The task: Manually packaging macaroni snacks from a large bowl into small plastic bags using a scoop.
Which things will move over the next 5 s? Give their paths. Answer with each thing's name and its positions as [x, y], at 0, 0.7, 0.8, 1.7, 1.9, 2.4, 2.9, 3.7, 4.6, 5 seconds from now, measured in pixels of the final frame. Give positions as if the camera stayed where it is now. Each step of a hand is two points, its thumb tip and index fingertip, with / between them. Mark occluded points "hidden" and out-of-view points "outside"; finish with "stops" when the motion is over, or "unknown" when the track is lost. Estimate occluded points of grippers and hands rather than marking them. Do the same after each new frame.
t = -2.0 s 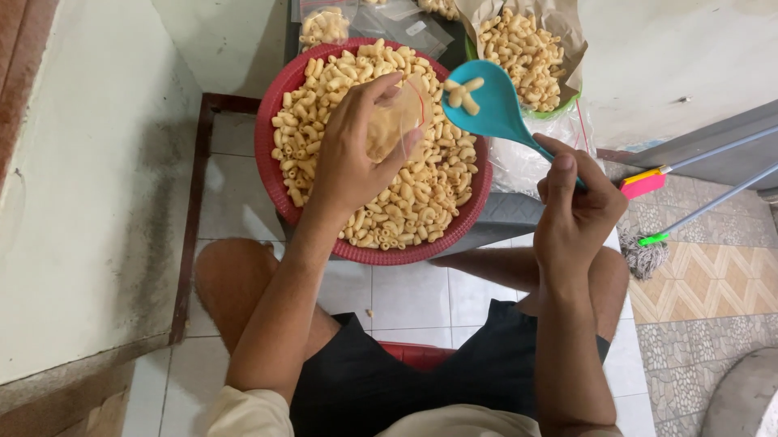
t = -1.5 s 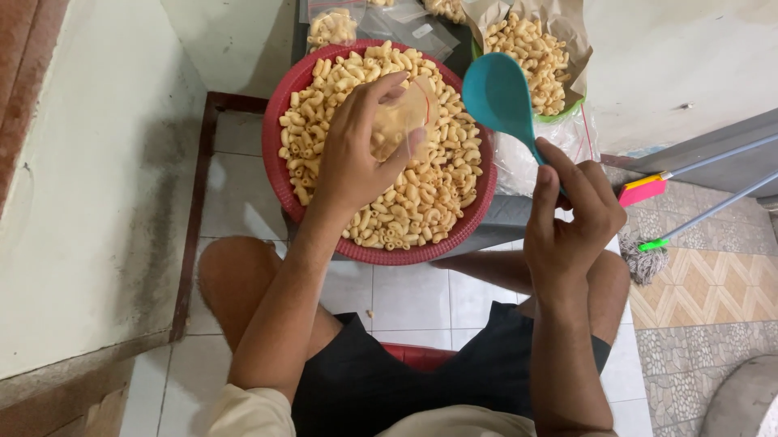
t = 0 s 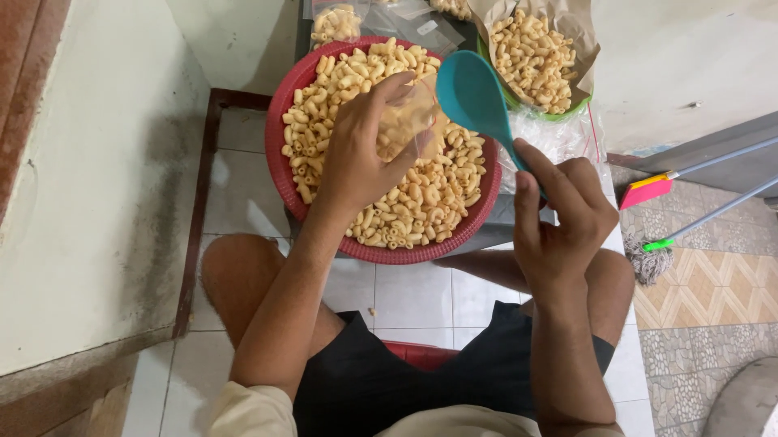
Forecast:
teal plastic scoop: [485, 109] [470, 151] [478, 142] [490, 106] [501, 109] [466, 150] [469, 145] [469, 147] [473, 145] [475, 142]
left hand: [427, 138]/[410, 78] [420, 137]/[405, 81] [420, 139]/[406, 82] [420, 134]/[407, 76] [419, 131]/[407, 78] [409, 121]/[392, 65] [428, 134]/[397, 71] [431, 137]/[400, 74] stops
right hand: [518, 169]/[522, 144] [511, 163]/[495, 162] [513, 164]/[499, 163] [539, 160]/[532, 139] [548, 160]/[541, 141] [497, 168]/[488, 164] [493, 173]/[488, 162] [502, 168]/[491, 161] [511, 164]/[497, 158] [520, 160]/[501, 154]

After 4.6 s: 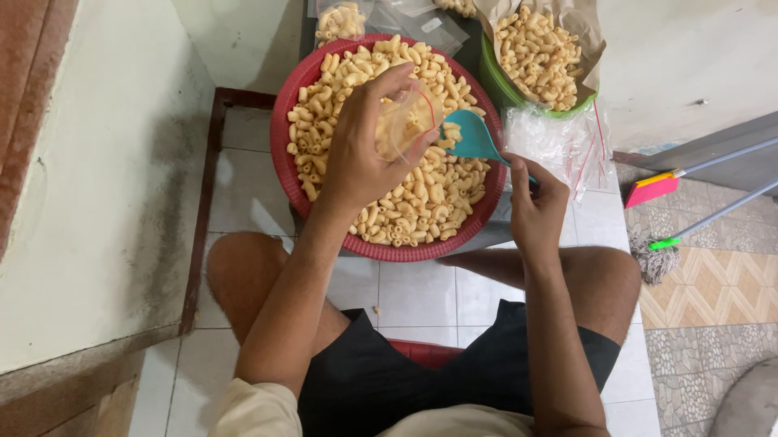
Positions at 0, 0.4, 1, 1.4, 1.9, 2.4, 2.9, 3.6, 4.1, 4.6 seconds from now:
teal plastic scoop: [478, 142] [481, 139] [466, 125] [501, 134] [485, 140] [498, 114] [505, 111] [484, 153] [490, 136] [476, 113]
right hand: [516, 162]/[502, 155] [526, 157]/[506, 151] [501, 198]/[505, 164] [526, 163]/[524, 147] [529, 155]/[512, 152] [561, 158]/[542, 142] [554, 166]/[548, 145] [507, 171]/[505, 164] [549, 149]/[526, 146] [518, 171]/[515, 145]

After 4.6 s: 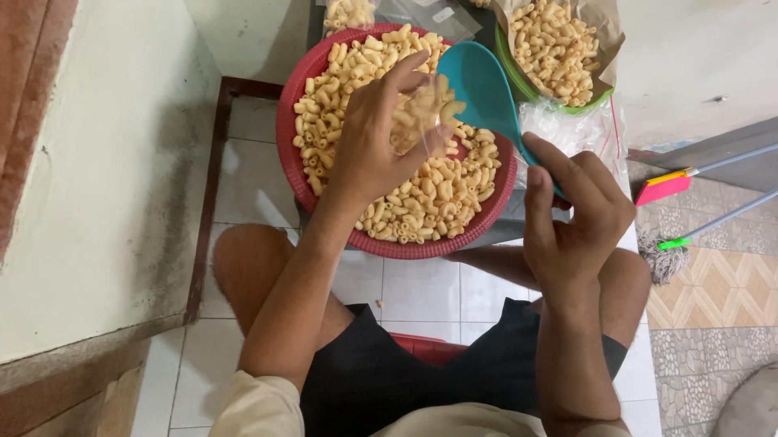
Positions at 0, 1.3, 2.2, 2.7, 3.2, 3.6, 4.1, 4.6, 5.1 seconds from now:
teal plastic scoop: [492, 106] [525, 100] [486, 134] [503, 101] [538, 120] [538, 142] [602, 138] stops
small zip bag of macaroni: [419, 117] [423, 116] [420, 118] [417, 120] [444, 118] [485, 131] [475, 153] [464, 133] [470, 139]
left hand: [443, 124]/[422, 57] [444, 128]/[425, 58] [444, 124]/[425, 59] [449, 128]/[426, 58] [456, 102]/[457, 58] [487, 105]/[486, 61] [505, 131]/[483, 74] [494, 154]/[463, 118] [482, 149]/[452, 120]
right hand: [533, 167]/[531, 140] [588, 149]/[569, 130] [537, 146]/[515, 144] [557, 150]/[543, 130] [567, 135]/[551, 129] [525, 162]/[534, 144] [471, 190]/[472, 146] [484, 161]/[471, 144] [490, 159]/[500, 118]

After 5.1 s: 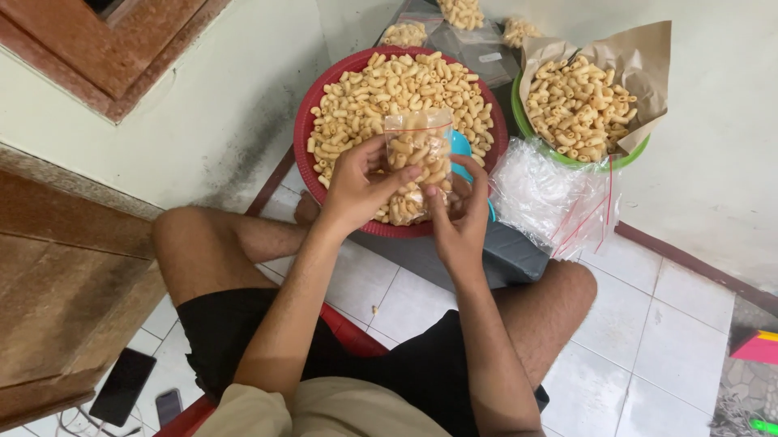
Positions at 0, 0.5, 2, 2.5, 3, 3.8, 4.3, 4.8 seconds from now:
small zip bag of macaroni: [418, 164] [413, 169] [414, 186] stops
left hand: [422, 174]/[411, 145] [408, 166]/[402, 160] [416, 182]/[406, 154] [415, 181]/[407, 160] [414, 176]/[405, 156] [413, 168]/[404, 157] [405, 160]/[403, 148] [408, 158]/[406, 158]
right hand: [432, 186]/[454, 155] [420, 192]/[433, 168] [439, 186]/[444, 180] [440, 185]/[443, 182] [438, 185]/[436, 162] [432, 193]/[429, 181] [430, 192]/[431, 176] [422, 193]/[424, 170]

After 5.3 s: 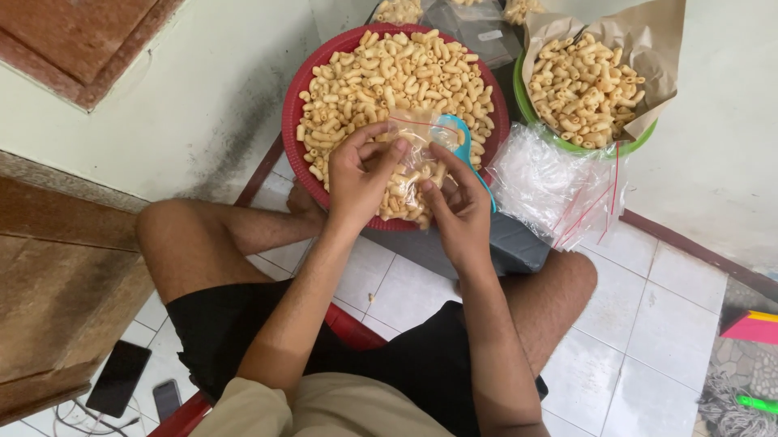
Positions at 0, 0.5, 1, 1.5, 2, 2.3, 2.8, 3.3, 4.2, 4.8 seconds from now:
small zip bag of macaroni: [413, 174] [420, 174] [413, 176] [412, 178] [422, 172] [429, 170] [443, 179] [447, 184] [461, 203] [470, 198]
left hand: [403, 144]/[393, 128] [400, 141]/[404, 137] [402, 141]/[388, 131] [397, 141]/[387, 122] [397, 134]/[394, 128] [406, 140]/[405, 138] [429, 155]/[430, 153] [433, 161]/[432, 156] [481, 191]/[469, 194] [448, 176]/[445, 177]
right hand: [424, 186]/[433, 152] [432, 181]/[445, 155] [429, 184]/[438, 157] [435, 181]/[456, 141] [449, 175]/[479, 140] [461, 175]/[488, 147] [508, 173]/[499, 168] [511, 175]/[500, 175] [503, 190]/[502, 190] [540, 190]/[536, 190]

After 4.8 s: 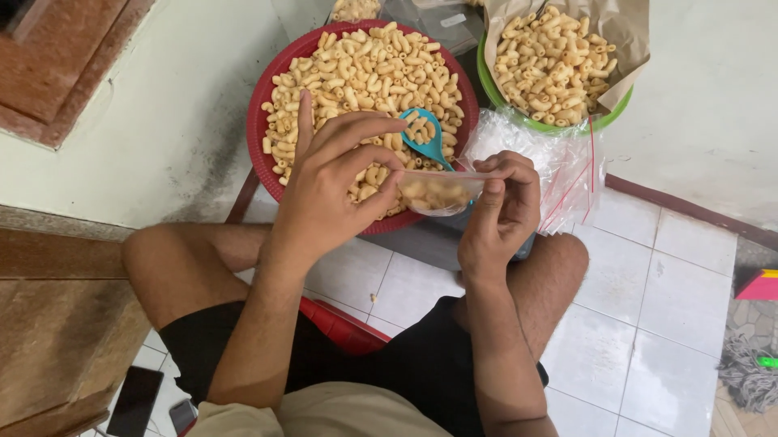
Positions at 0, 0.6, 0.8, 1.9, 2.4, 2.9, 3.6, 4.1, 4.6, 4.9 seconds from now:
small zip bag of macaroni: [439, 191] [425, 26] outside outside stops
empty clear zip bag: hidden hidden hidden hidden [542, 104] [459, 111] [460, 130] [407, 171] [410, 198] [404, 192]
left hand: [400, 174]/[396, 176] outside outside [610, 145]/[608, 149] [542, 95]/[556, 94] [464, 179]/[474, 161] [457, 215]/[448, 179] [377, 143]/[360, 170] [408, 238]/[441, 153] [407, 216]/[420, 143]
right hand: [493, 177]/[491, 176] [505, 167]/[519, 154] [503, 168]/[516, 154] [504, 240]/[484, 244] [508, 207]/[497, 211] [474, 176]/[466, 162] [469, 169]/[463, 168] [463, 171]/[438, 177] [431, 187]/[416, 175] [453, 187]/[424, 174]

